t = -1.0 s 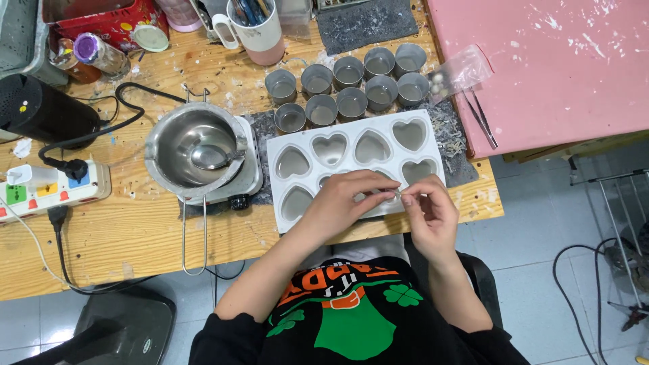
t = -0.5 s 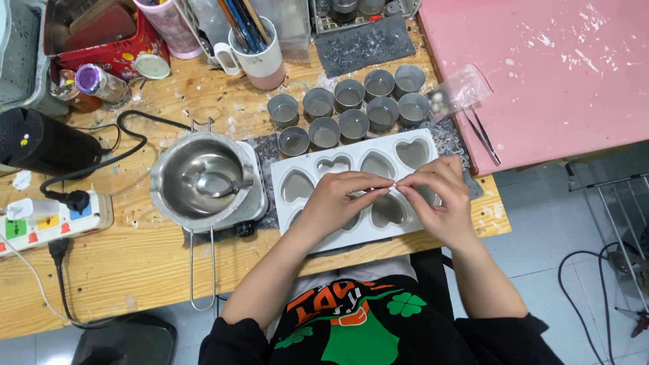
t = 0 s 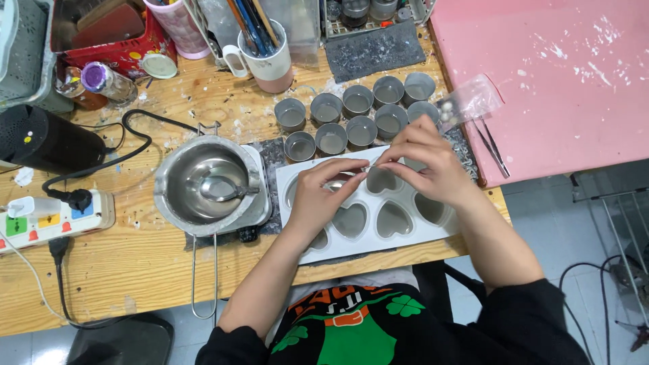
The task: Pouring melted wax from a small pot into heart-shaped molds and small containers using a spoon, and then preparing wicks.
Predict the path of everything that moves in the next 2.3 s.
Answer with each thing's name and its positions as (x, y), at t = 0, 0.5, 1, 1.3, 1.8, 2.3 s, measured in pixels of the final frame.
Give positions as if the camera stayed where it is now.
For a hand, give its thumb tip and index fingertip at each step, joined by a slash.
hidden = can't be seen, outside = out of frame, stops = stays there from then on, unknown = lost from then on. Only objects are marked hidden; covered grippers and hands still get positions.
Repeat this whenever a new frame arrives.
right hand: (383, 169)/(382, 159) (382, 170)/(379, 160) (384, 168)/(383, 160) (415, 143)/(413, 137) (432, 114)/(431, 108) (421, 114)/(424, 112)

